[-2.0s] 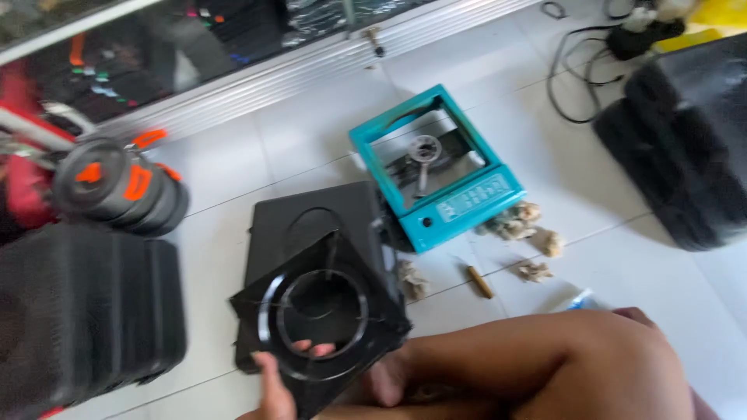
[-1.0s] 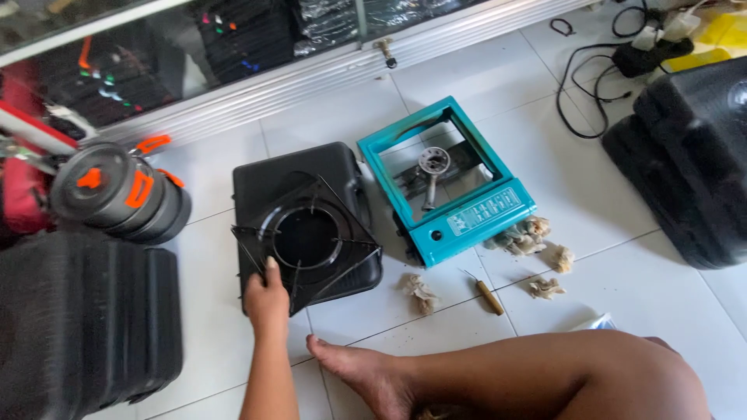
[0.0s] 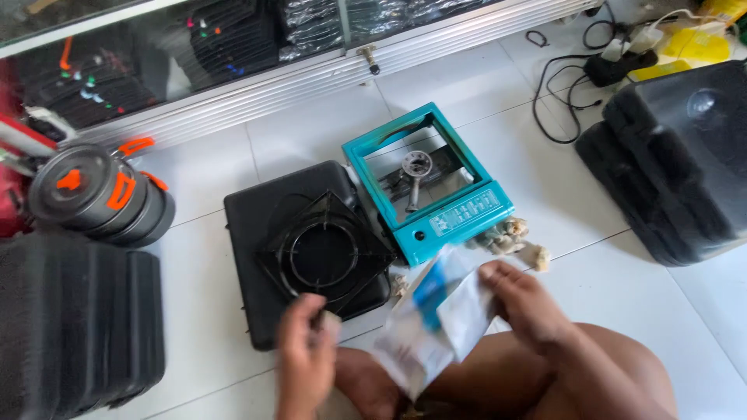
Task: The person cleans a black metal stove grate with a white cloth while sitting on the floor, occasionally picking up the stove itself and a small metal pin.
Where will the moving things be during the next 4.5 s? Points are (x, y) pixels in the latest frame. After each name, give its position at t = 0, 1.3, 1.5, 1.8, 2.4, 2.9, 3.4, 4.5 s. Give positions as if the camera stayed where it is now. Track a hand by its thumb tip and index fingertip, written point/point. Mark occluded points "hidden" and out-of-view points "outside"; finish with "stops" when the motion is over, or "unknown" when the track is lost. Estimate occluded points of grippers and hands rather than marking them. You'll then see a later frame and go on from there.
black metal stove grate: (322, 255) (322, 255) (322, 255) (322, 255) (329, 249) (311, 295) (361, 330) (368, 326)
white and blue wet wipe packet: (434, 321) (401, 338) (445, 320) (500, 266) stops
white cleaning wipe: hidden (515, 241) (533, 243) (525, 267) (494, 277) (466, 285) (408, 348) (413, 339)
left hand: (328, 326)/(319, 301) (392, 347)/(391, 333) (433, 322)/(433, 305) (437, 300)/(435, 278) (308, 266)/(270, 281) (275, 308)/(291, 317) (328, 344)/(345, 356) (325, 335)/(353, 355)
right hand: (484, 270)/(480, 281) (537, 228)/(537, 228) (549, 233)/(543, 232) (523, 239)/(520, 247) (485, 259)/(484, 257) (456, 275)/(457, 293) (420, 366)/(405, 347) (421, 371)/(410, 339)

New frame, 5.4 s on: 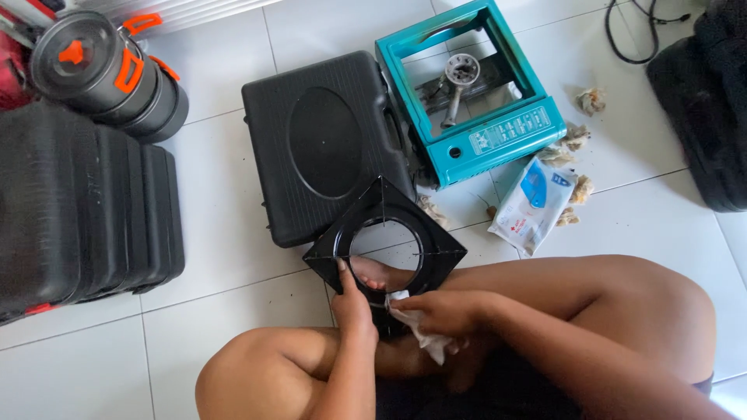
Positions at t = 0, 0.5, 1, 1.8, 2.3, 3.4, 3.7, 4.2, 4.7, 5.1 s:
white cleaning wipe: (420, 327) (414, 316) (410, 315) (459, 265) (415, 296) (406, 320) (411, 327) (411, 300) (414, 310) (411, 331)
right hand: (429, 325)/(389, 308) (455, 375)/(402, 319) (429, 344)/(396, 322) (464, 288)/(458, 267) (432, 324)/(412, 300) (417, 334)/(393, 298) (415, 339)/(396, 300) (431, 324)/(393, 298) (430, 340)/(396, 305) (430, 357)/(395, 325)

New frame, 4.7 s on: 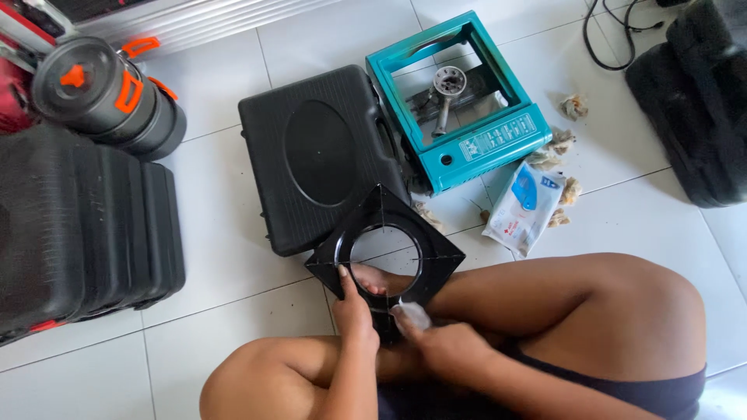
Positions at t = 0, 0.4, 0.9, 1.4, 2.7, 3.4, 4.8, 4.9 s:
black metal stove grate: (384, 260) (384, 259) (342, 227) (339, 269) (335, 237) (338, 239) (343, 239) (346, 239)
white cleaning wipe: (412, 317) (409, 338) (422, 289) (427, 267) (391, 244) (380, 278) (419, 252) (421, 254)
left hand: (340, 268)/(365, 286) (339, 267)/(369, 286) (280, 307)/(335, 254) (269, 287)/(309, 295) (307, 261)/(330, 276) (310, 263)/(330, 276) (313, 260)/(329, 276) (313, 258)/(329, 275)
right hand: (429, 347)/(394, 313) (429, 364)/(394, 333) (416, 316)/(402, 296) (437, 287)/(430, 286) (394, 270)/(381, 235) (394, 307)/(367, 272) (432, 276)/(407, 238) (429, 270)/(413, 244)

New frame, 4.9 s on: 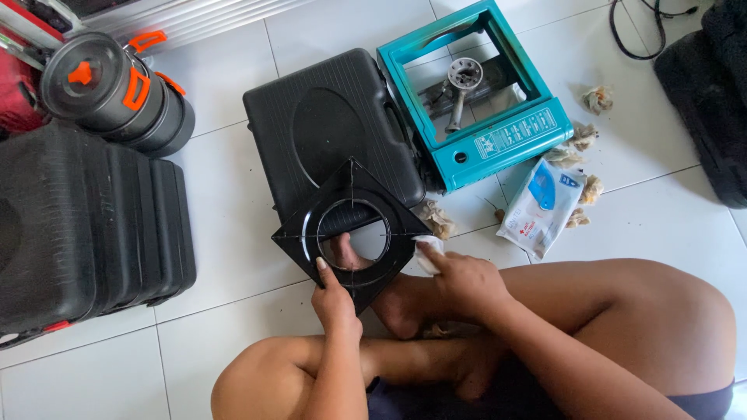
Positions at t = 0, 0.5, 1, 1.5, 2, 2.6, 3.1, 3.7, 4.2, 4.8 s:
black metal stove grate: (353, 236) (352, 235) (349, 235) (351, 235) (357, 235) (360, 238) (372, 245) stops
white cleaning wipe: (428, 252) (432, 225) (434, 239) (430, 238) (464, 225) (443, 252) (427, 241) (427, 249) (430, 246) (427, 241)
metal pin with wooden handle: (500, 215) (500, 215) (500, 215) (500, 215) (500, 215) (500, 215) (500, 215) (500, 215) (475, 227) (444, 242)
left hand: (318, 255)/(335, 272) (321, 250)/(335, 271) (316, 253)/(335, 271) (318, 255)/(335, 272) (320, 251)/(333, 270) (325, 247)/(336, 268) (339, 244)/(347, 266) (336, 248)/(347, 268) stops
right hand: (436, 268)/(420, 242) (431, 226)/(428, 224) (428, 226)/(426, 226) (433, 236)/(433, 234) (463, 213)/(460, 209) (435, 244)/(435, 245) (419, 242)/(431, 242) (419, 264)/(422, 249) (499, 219)/(503, 220) (448, 245)/(444, 235)

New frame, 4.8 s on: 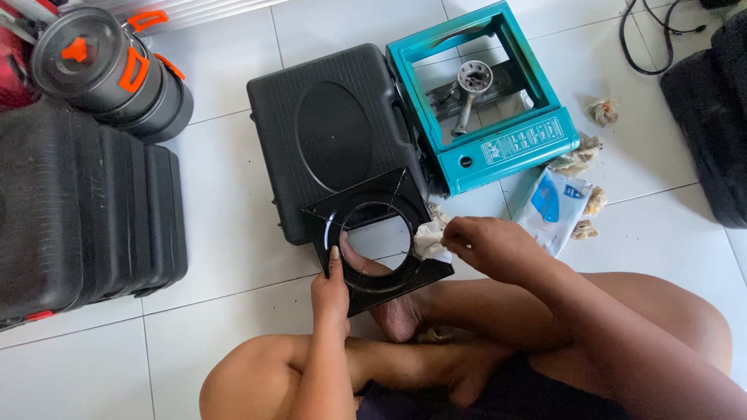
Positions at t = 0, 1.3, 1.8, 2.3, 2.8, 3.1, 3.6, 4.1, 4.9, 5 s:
white cleaning wipe: (431, 240) (424, 248) (421, 251) (431, 231) (428, 231) (428, 250) (429, 245) (429, 246) (440, 204) (438, 203)
metal pin with wooden handle: (449, 243) (434, 245) (427, 249) (450, 232) (441, 227) (436, 246) (438, 236) (439, 239) (484, 220) (486, 221)
right hand: (452, 246)/(449, 235) (432, 248)/(428, 245) (424, 254)/(423, 246) (452, 232)/(450, 230) (447, 230)/(443, 224) (439, 249)/(436, 247) (438, 239)/(434, 236) (441, 242)/(436, 238) (486, 219)/(490, 218) (473, 211)/(476, 204)

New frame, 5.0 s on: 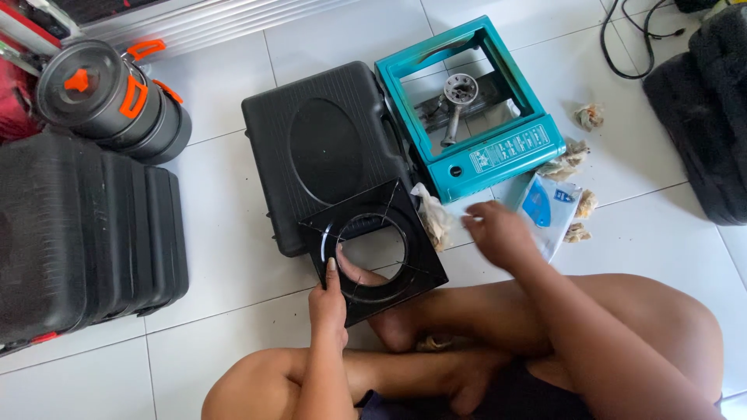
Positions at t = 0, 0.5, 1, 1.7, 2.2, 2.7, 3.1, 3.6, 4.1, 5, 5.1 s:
black metal stove grate: (372, 251) (370, 251) (371, 253) (368, 251) (370, 251) (370, 253) (372, 253) (372, 252) (374, 254) (332, 263) (328, 256)
white cleaning wipe: (431, 212) (447, 248) (447, 236) (410, 254) (483, 234) (468, 238) (503, 194) (415, 256) (420, 262) (399, 242) (396, 235)
crumpled dirty wipe: (435, 234) (445, 245) (452, 253) (471, 248) (483, 246) (481, 230) (480, 216) stops
left hand: (334, 254)/(342, 274) (329, 254)/(338, 274) (327, 263)/(342, 273) (331, 257)/(344, 276) (331, 255)/(337, 275) (332, 254)/(342, 275) (332, 256)/(347, 280) (332, 254)/(337, 274) (335, 255)/(342, 274) (346, 309)/(343, 292) (352, 301)/(345, 285)
right hand: (465, 219)/(468, 212) (439, 251)/(440, 248) (450, 233)/(448, 223) (411, 268)/(410, 265) (483, 224)/(485, 221) (466, 239)/(461, 233) (503, 198)/(508, 190) (415, 263)/(413, 260) (413, 268)/(408, 269) (405, 262)/(402, 254) (400, 249)/(399, 243)

